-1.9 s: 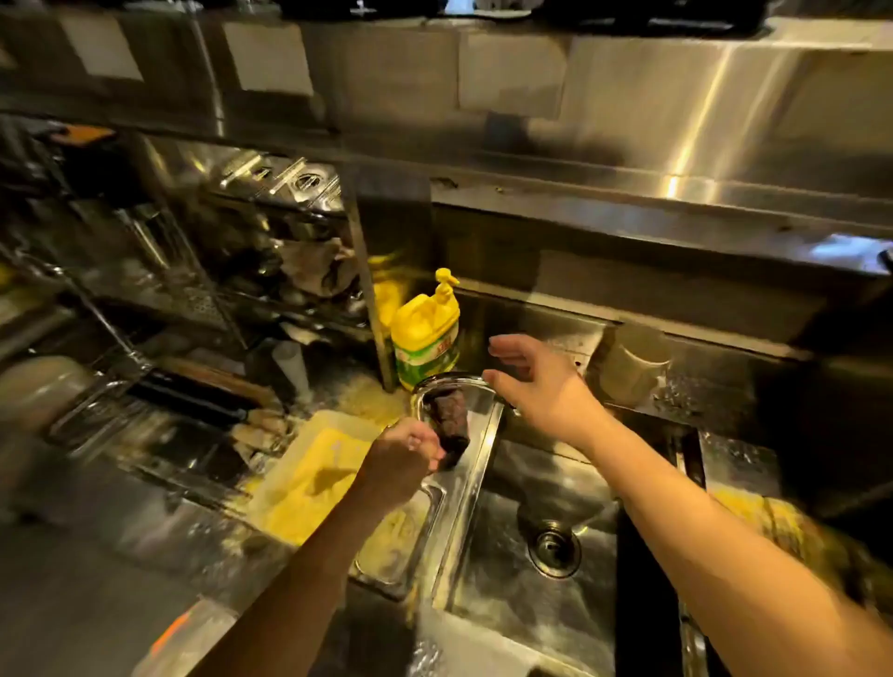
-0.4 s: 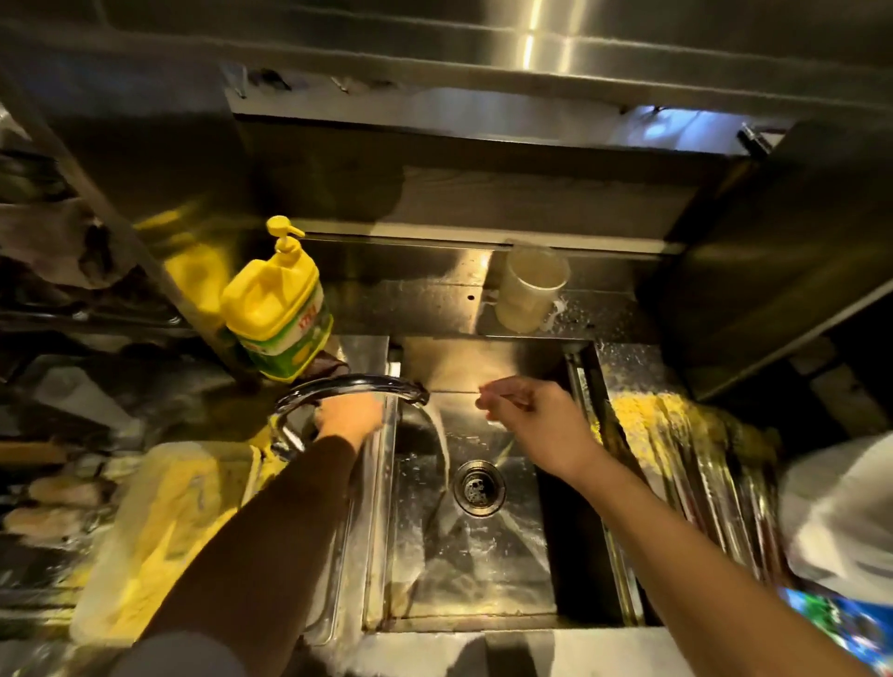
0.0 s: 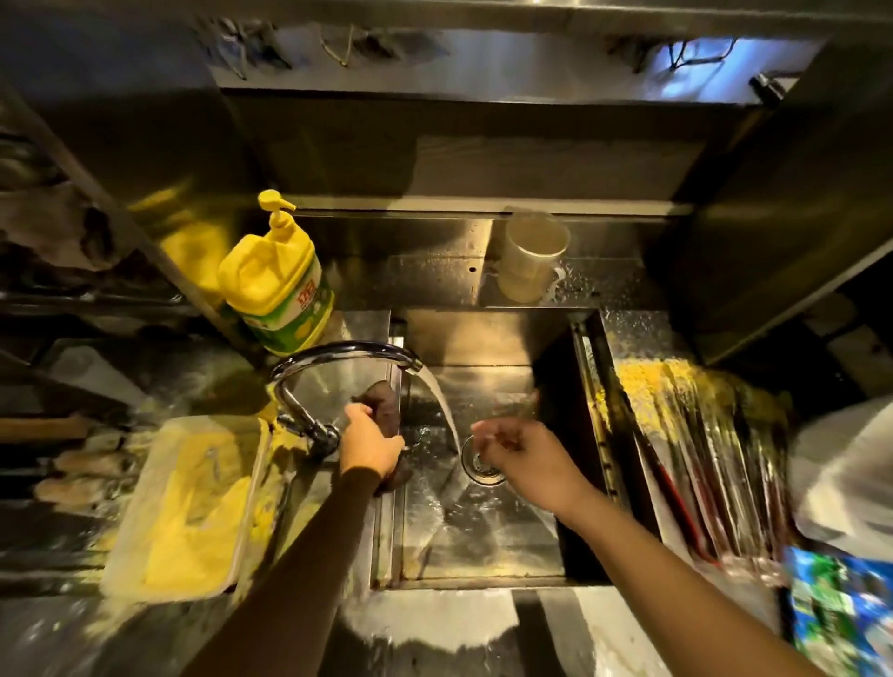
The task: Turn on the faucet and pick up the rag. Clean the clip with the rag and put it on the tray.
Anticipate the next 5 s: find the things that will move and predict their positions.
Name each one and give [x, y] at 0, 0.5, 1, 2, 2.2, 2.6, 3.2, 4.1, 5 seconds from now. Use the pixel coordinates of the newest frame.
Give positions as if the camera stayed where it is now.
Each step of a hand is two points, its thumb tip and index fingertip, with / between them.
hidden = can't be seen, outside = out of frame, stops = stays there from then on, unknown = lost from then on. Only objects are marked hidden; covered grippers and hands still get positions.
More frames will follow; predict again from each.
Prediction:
dark brown rag: [381, 419] [499, 493] [630, 503] [485, 482] [457, 458] [468, 423] [476, 418] [456, 417] [486, 405]
clear plastic tongs: [728, 482] [728, 482] [742, 466] [575, 452] [540, 465] [545, 475] [539, 459] [556, 438] [530, 444]
left hand: [400, 440]/[374, 421] [481, 449]/[507, 454] [609, 440]/[654, 485] [446, 449]/[479, 440] [420, 421]/[448, 422] [463, 394]/[445, 388] [468, 398]/[461, 398] [427, 396]/[451, 385] [466, 384]/[460, 390]
right hand: [478, 444]/[467, 440] [521, 479]/[522, 471] [711, 513]/[720, 495] [609, 529]/[573, 492] [577, 535]/[547, 510] [572, 541]/[549, 522] [558, 517]/[552, 518] [579, 493]/[556, 436] [554, 494]/[541, 478]

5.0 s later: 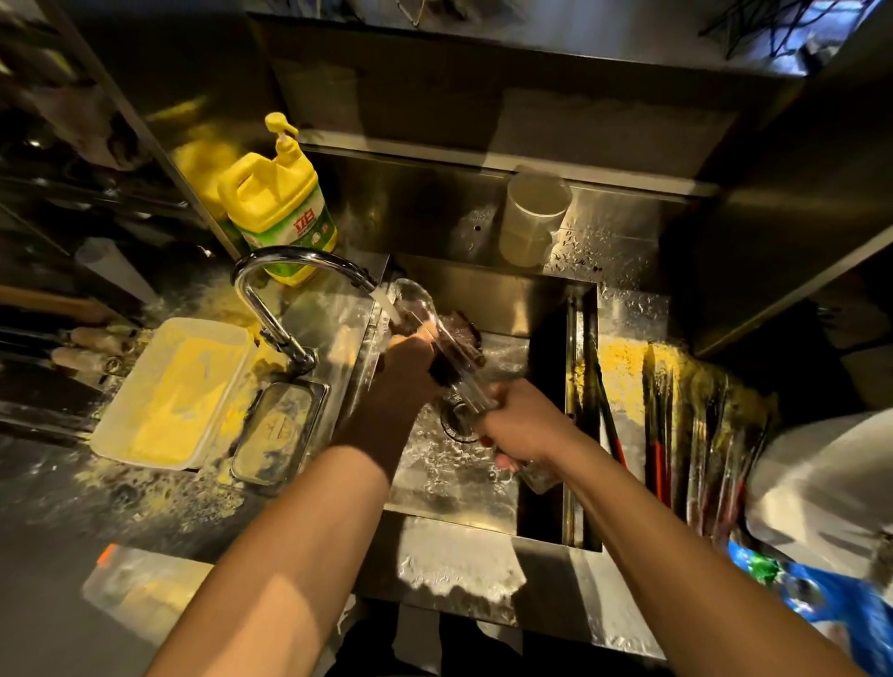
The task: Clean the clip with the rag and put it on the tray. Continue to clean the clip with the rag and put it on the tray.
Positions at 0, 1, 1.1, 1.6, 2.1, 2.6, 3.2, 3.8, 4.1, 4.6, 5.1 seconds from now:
dark brown rag: [449, 349] [457, 389] [458, 393] [812, 573] outside hidden outside outside outside [622, 502] [637, 487]
clear plastic tongs: [463, 377] [517, 358] [535, 358] outside hidden hidden hidden hidden hidden hidden hidden
right hand: [481, 430]/[476, 416] [548, 431]/[540, 387] [568, 441]/[573, 407] outside unknown

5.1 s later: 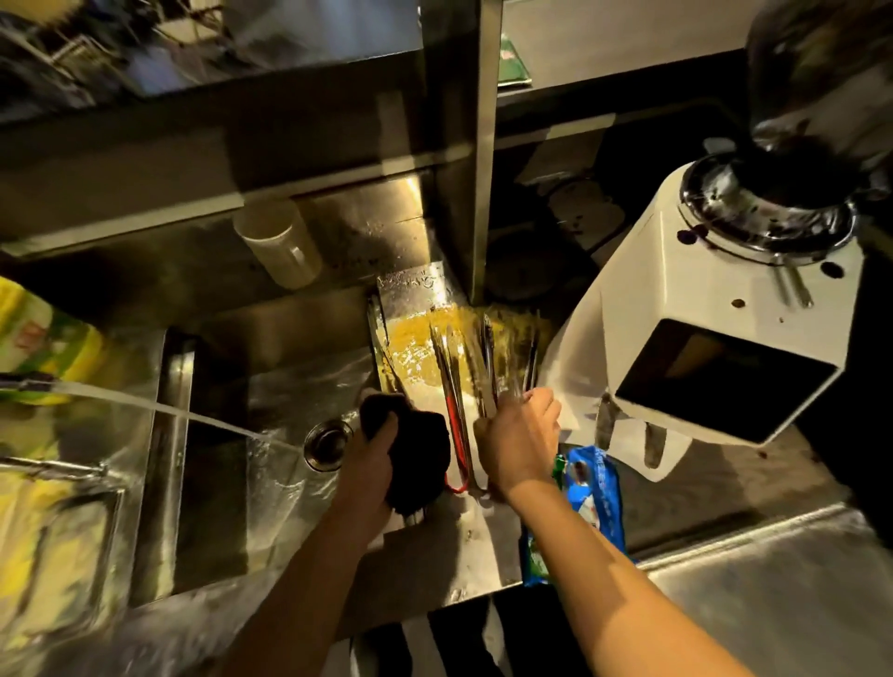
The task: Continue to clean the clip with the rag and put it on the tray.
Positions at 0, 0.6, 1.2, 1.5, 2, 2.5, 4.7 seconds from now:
dark brown rag: [412, 451] [264, 464] [180, 422] [206, 415] [219, 413] [160, 418] [175, 449]
clear plastic tongs: [500, 405] [339, 377] [162, 444] [174, 447] [181, 438] [238, 420] [268, 427]
left hand: [398, 416]/[400, 411] [234, 441]/[254, 441] [156, 399]/[184, 406] [194, 386]/[219, 391] [202, 384]/[218, 395] [112, 408]/[162, 390] [152, 436]/[167, 443]
right hand: [503, 410]/[503, 411] [340, 435]/[343, 419] [189, 517]/[178, 518] [188, 510]/[179, 513] [198, 503]/[189, 507] [210, 480]/[249, 426] [250, 462]/[260, 449]

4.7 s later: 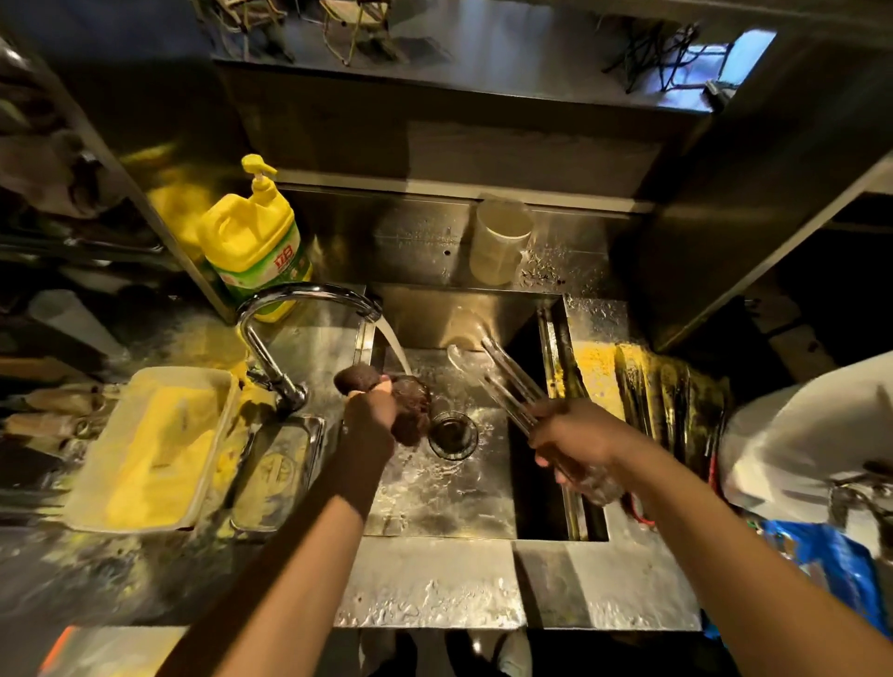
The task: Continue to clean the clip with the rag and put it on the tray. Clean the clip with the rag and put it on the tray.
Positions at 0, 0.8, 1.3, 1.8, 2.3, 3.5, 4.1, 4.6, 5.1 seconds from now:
dark brown rag: [396, 401] [575, 439] outside outside outside [795, 604] [623, 495] [611, 494] [565, 471]
clear plastic tongs: [527, 412] [675, 401] outside hidden hidden hidden hidden hidden hidden
steel tongs: hidden hidden hidden hidden hidden [692, 436] [692, 436] [704, 442] [712, 430]
left hand: [389, 383]/[384, 392] [593, 403]/[589, 403] outside outside outside [814, 569]/[818, 576] [619, 457]/[628, 471] [611, 462]/[610, 463] [583, 439]/[574, 444]
right hand: [537, 441]/[526, 430] [681, 505]/[678, 498] outside unknown

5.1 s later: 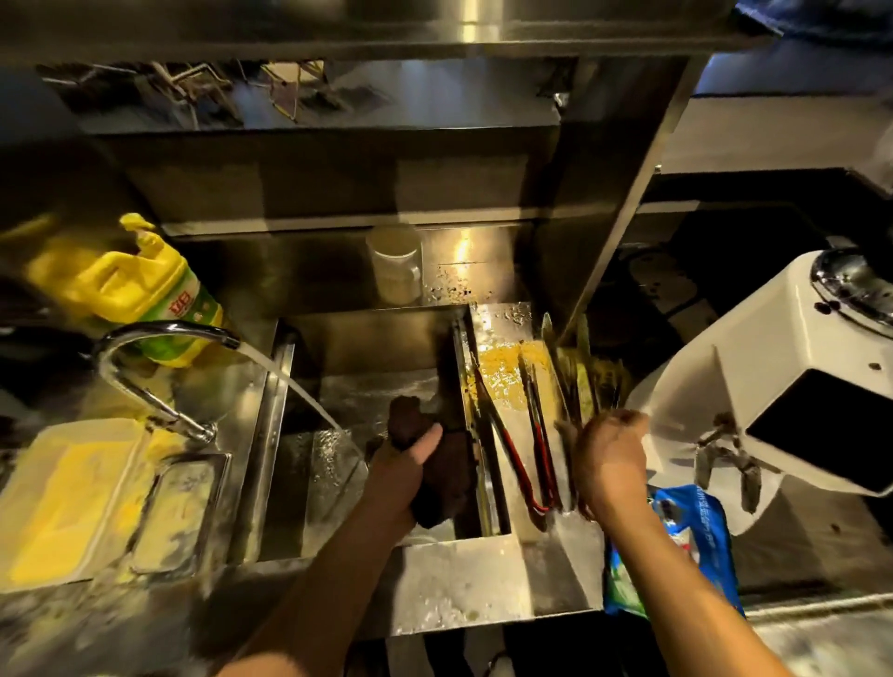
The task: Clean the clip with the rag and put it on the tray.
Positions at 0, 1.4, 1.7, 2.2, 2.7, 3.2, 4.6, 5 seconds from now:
dark brown rag: [433, 466] [341, 393] [337, 393] [311, 398] [306, 395] [322, 379] [370, 423] [527, 444]
steel tongs: [578, 408] [327, 403] [322, 402] [404, 391] [362, 394] [331, 403] [425, 373] [600, 400]
left hand: [443, 433]/[445, 439] [320, 388]/[336, 373] [337, 381]/[342, 375] [294, 376]/[303, 384] [287, 375]/[299, 372] [318, 379]/[331, 370] [377, 391]/[377, 396] [552, 411]/[548, 415]
right hand: [593, 425]/[610, 418] [337, 445]/[338, 451] [330, 437]/[333, 447] [401, 401]/[400, 429] [368, 442]/[365, 429] [343, 441]/[345, 439] [435, 424]/[457, 389] [598, 487]/[618, 471]

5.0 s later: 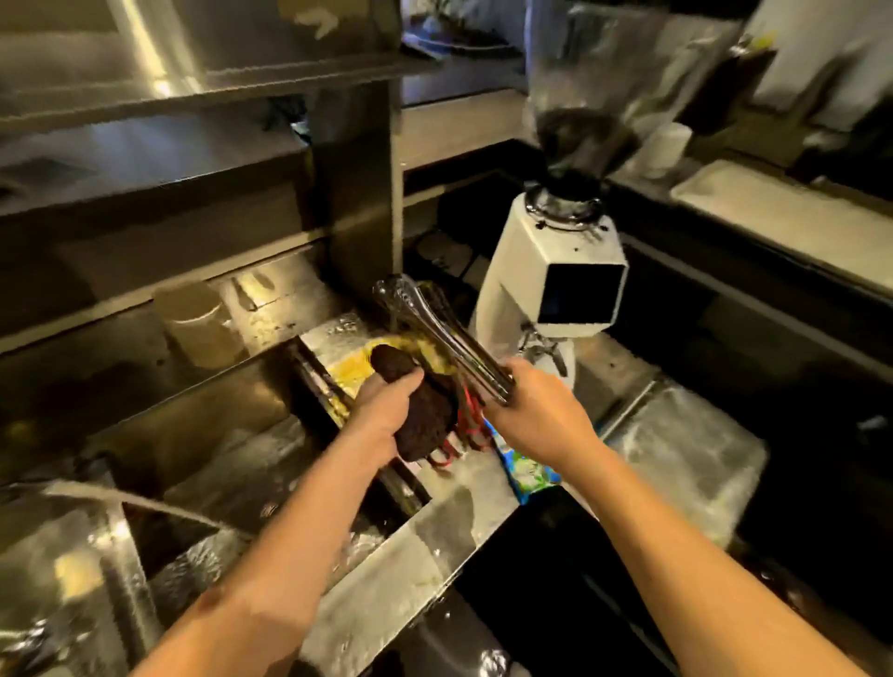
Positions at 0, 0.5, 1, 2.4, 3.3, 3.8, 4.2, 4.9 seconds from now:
dark brown rag: [419, 406] [686, 390] [798, 365] [574, 398] [411, 452] [402, 466] [371, 475] [180, 550]
steel tongs: [453, 342] [794, 332] outside hidden hidden hidden hidden hidden
red-handled metal tongs: [402, 410] [402, 410] [402, 410] [402, 410] [402, 410] [404, 412] [402, 391] [264, 456]
left hand: [424, 371]/[423, 376] [697, 358]/[703, 361] [820, 331]/[809, 335] [575, 368]/[581, 367] [400, 423]/[406, 428] [391, 440]/[392, 444] [362, 445]/[364, 446] [146, 529]/[162, 525]
right hand: [481, 397]/[488, 383] [772, 386]/[776, 387] outside [588, 355]/[601, 362] [443, 434]/[442, 422] [438, 414]/[431, 406] [392, 383]/[412, 368] [256, 461]/[266, 487]

